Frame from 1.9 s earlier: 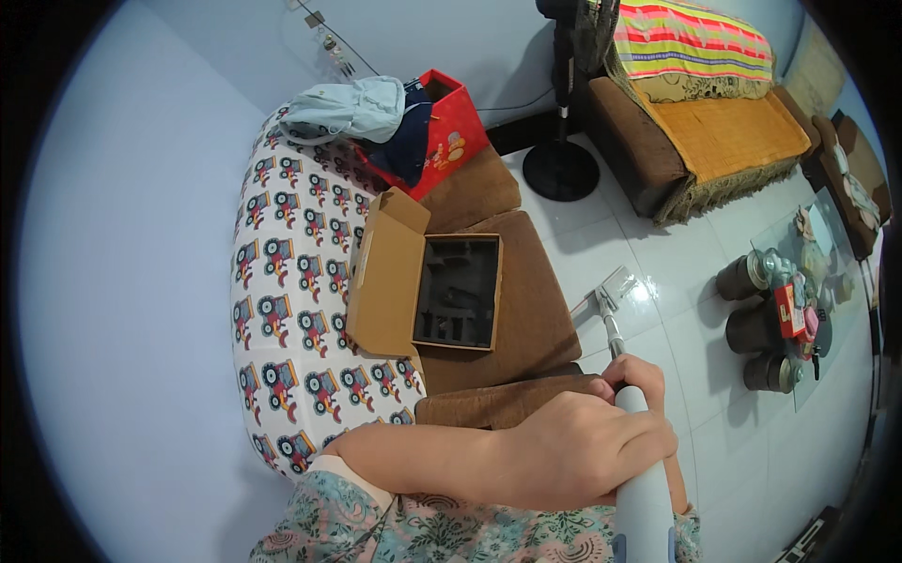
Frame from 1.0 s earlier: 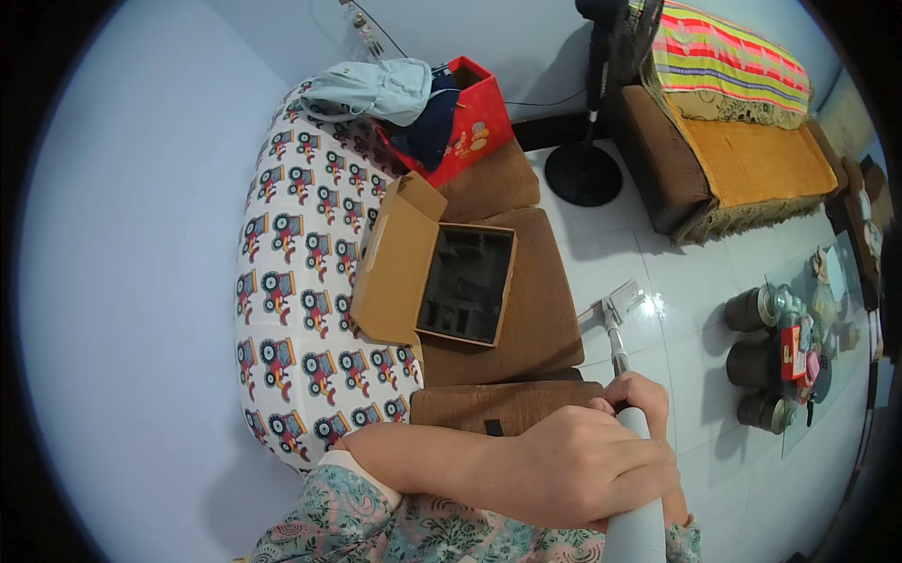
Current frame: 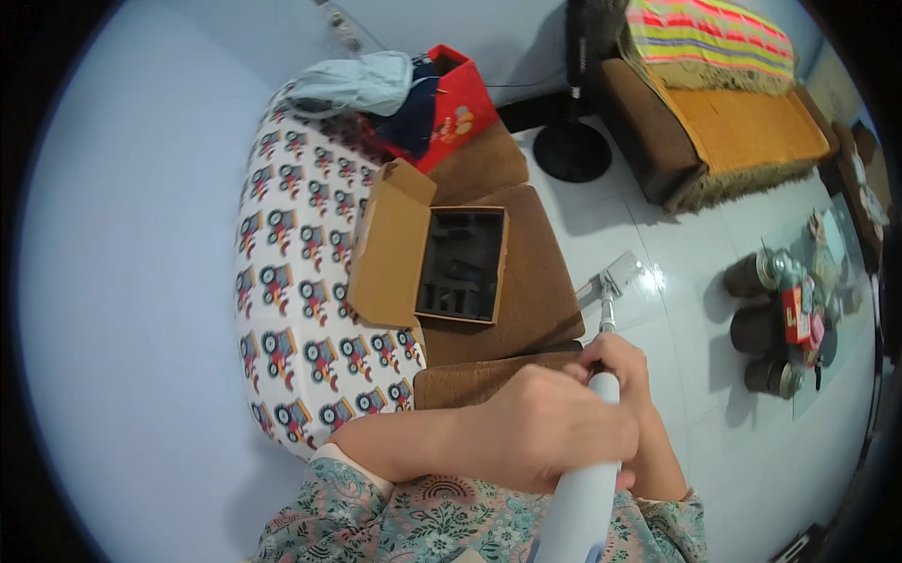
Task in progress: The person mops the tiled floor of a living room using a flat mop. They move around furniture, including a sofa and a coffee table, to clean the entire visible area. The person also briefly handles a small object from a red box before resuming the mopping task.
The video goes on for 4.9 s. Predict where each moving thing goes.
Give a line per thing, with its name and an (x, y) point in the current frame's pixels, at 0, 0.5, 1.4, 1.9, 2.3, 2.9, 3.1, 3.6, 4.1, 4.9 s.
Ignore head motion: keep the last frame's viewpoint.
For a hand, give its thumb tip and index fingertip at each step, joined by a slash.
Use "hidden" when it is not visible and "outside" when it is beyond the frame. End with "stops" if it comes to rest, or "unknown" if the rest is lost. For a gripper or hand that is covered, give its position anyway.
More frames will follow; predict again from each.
flat mop with white and steel handle: (605, 363) (603, 434) outside outside outside outside outside outside outside outside
left hand: (613, 465)/(626, 451) (587, 556)/(596, 552) outside outside outside outside outside outside outside outside
right hand: (568, 373)/(589, 368) (595, 382)/(605, 386) (556, 554)/(558, 546) outside outside outside/(402, 559) outside outside outside (471, 553)/(479, 545)

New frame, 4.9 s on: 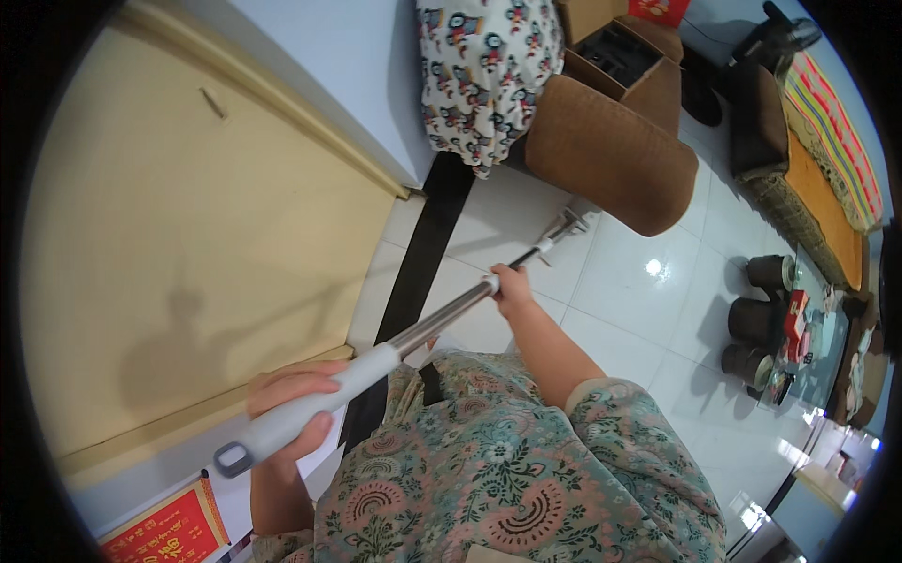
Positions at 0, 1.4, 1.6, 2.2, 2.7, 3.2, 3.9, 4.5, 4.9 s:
flat mop with white and steel handle: (465, 301) (597, 299) (579, 311) (274, 374) (384, 350) (383, 298) (661, 326) (732, 270) (751, 198)
left hand: (334, 420)/(333, 387) (538, 356)/(536, 346) (496, 377)/(497, 365) (158, 497)/(162, 492) (236, 403)/(241, 399) (220, 397)/(224, 388) (715, 280)/(707, 279) (855, 322)/(825, 263) (825, 118)/(812, 110)
right hand: (494, 266)/(505, 264) (598, 271)/(599, 272) (590, 282)/(599, 281) (297, 334)/(317, 323) (438, 311)/(456, 307) (412, 262)/(446, 258) (640, 318)/(640, 331) (690, 245)/(681, 255) (711, 206)/(701, 219)

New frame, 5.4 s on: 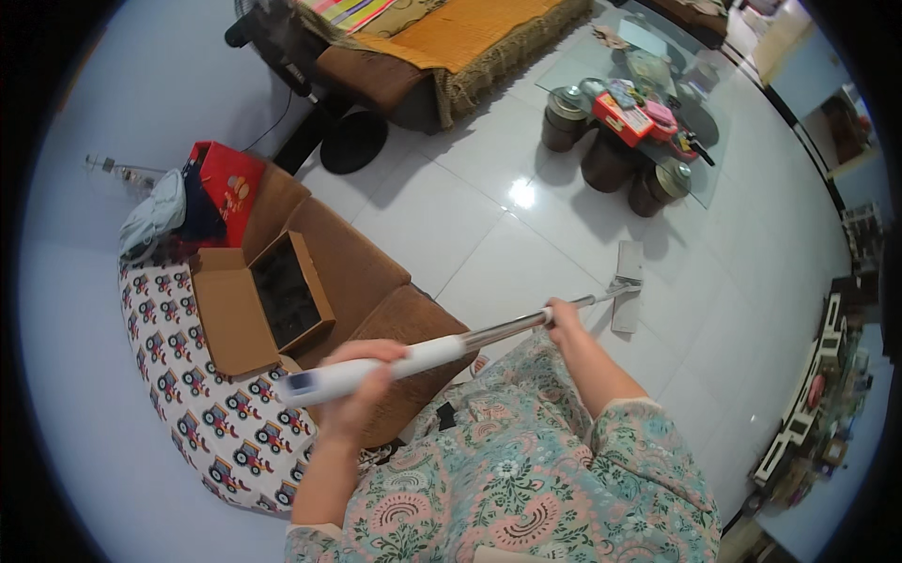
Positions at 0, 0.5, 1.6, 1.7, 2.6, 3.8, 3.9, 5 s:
flat mop with white and steel handle: (519, 325) (334, 351) (538, 86) (557, 91) (538, 123) (524, 96) (519, 84) (440, 20)
left hand: (386, 369)/(390, 357) (184, 517)/(194, 510) outside outside outside outside outside outside
right hand: (545, 301)/(556, 302) (351, 325)/(384, 304) (527, 119)/(541, 145) (545, 124)/(558, 154) (549, 163)/(571, 193) (549, 150)/(560, 172) (534, 137)/(546, 163) (466, 73)/(463, 79)

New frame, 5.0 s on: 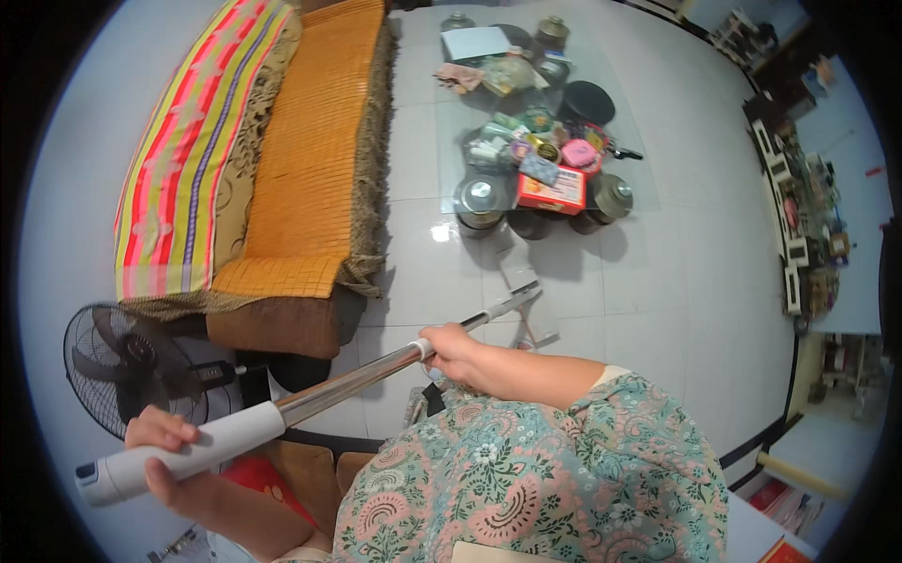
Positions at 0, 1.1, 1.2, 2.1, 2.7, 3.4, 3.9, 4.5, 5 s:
flat mop with white and steel handle: (383, 367) (292, 179) (291, 168) (321, 134) (306, 134) (322, 138) (295, 172) (319, 138) (356, 145)
left hand: (152, 462)/(168, 441) (220, 218)/(223, 216) (231, 200)/(235, 198) (267, 157)/(271, 158) (243, 168)/(246, 171) (249, 180)/(253, 182) (178, 223)/(182, 232) (239, 162)/(243, 164) (290, 167)/(295, 167)
right hand: (418, 331)/(419, 336) (331, 186)/(315, 172) (322, 180)/(305, 168) (343, 143)/(350, 140) (319, 142)/(325, 139) (351, 140)/(352, 138) (311, 175)/(312, 173) (354, 146)/(358, 144) (390, 149)/(394, 147)

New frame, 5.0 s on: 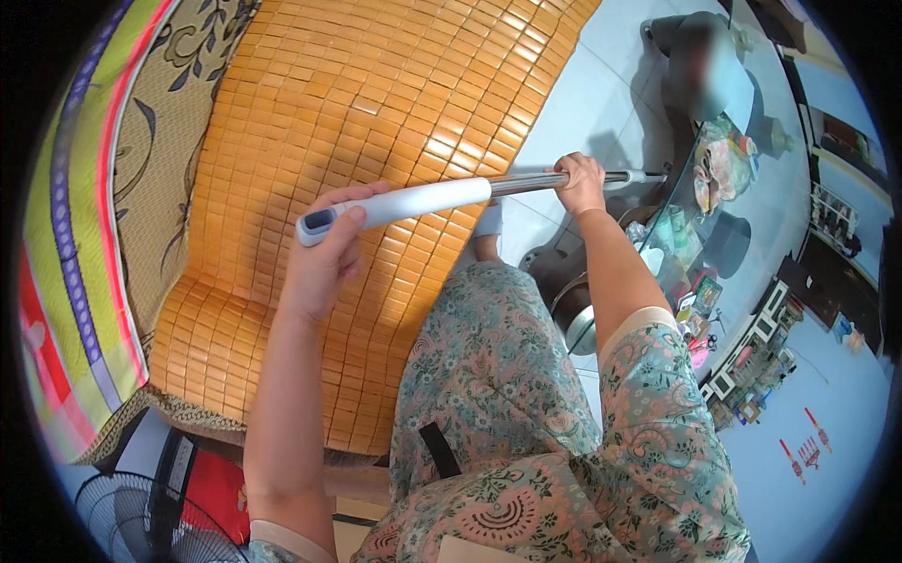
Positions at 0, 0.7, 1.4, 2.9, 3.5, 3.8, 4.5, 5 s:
flat mop with white and steel handle: (533, 182) (518, 148) (323, 430) (781, 477) outside outside outside (605, 525)
left hand: (357, 209)/(366, 196) (283, 155)/(297, 140) unknown
right hand: (551, 171)/(558, 171) (533, 144)/(545, 156) (341, 372)/(367, 377) (717, 284)/(738, 283) (488, 551)/(504, 545) outside (548, 523)/(552, 518) (601, 472)/(605, 471)

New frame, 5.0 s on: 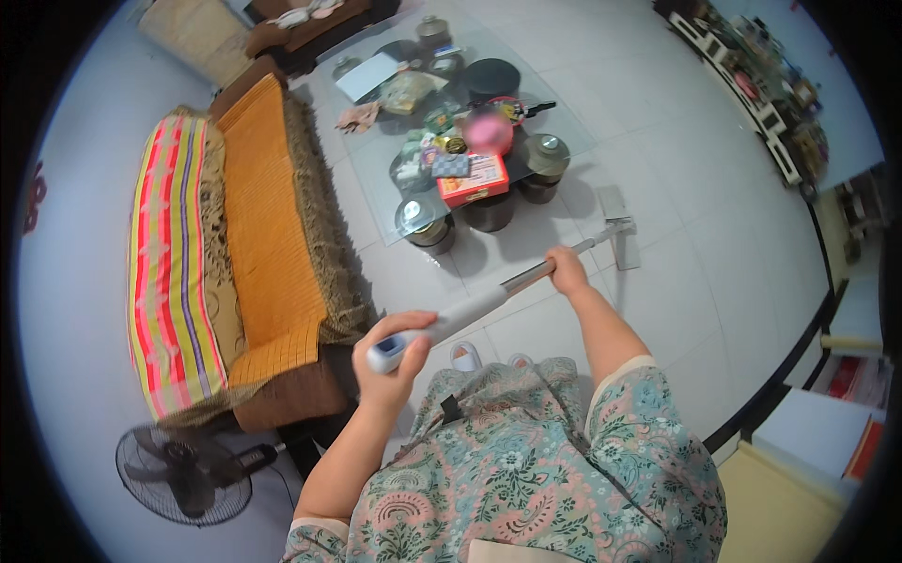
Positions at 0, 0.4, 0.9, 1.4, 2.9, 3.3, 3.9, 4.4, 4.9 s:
flat mop with white and steel handle: (528, 277) (454, 333) (598, 262) (668, 210) (716, 108) (736, 135) (654, 48) (627, 24) outside
left hand: (415, 339)/(415, 326) (223, 453)/(230, 399) (526, 295)/(502, 271) (719, 81)/(645, 74) (793, 68)/(775, 57) (808, 120)/(806, 120) (702, 6)/(685, 8) outside outside
right hand: (548, 267)/(546, 262) (482, 327)/(482, 319) (589, 265)/(589, 260) (624, 230)/(620, 221) (668, 153)/(664, 146) (683, 160)/(682, 156) (621, 82)/(619, 78) (620, 53)/(618, 50) (582, 29)/(579, 27)

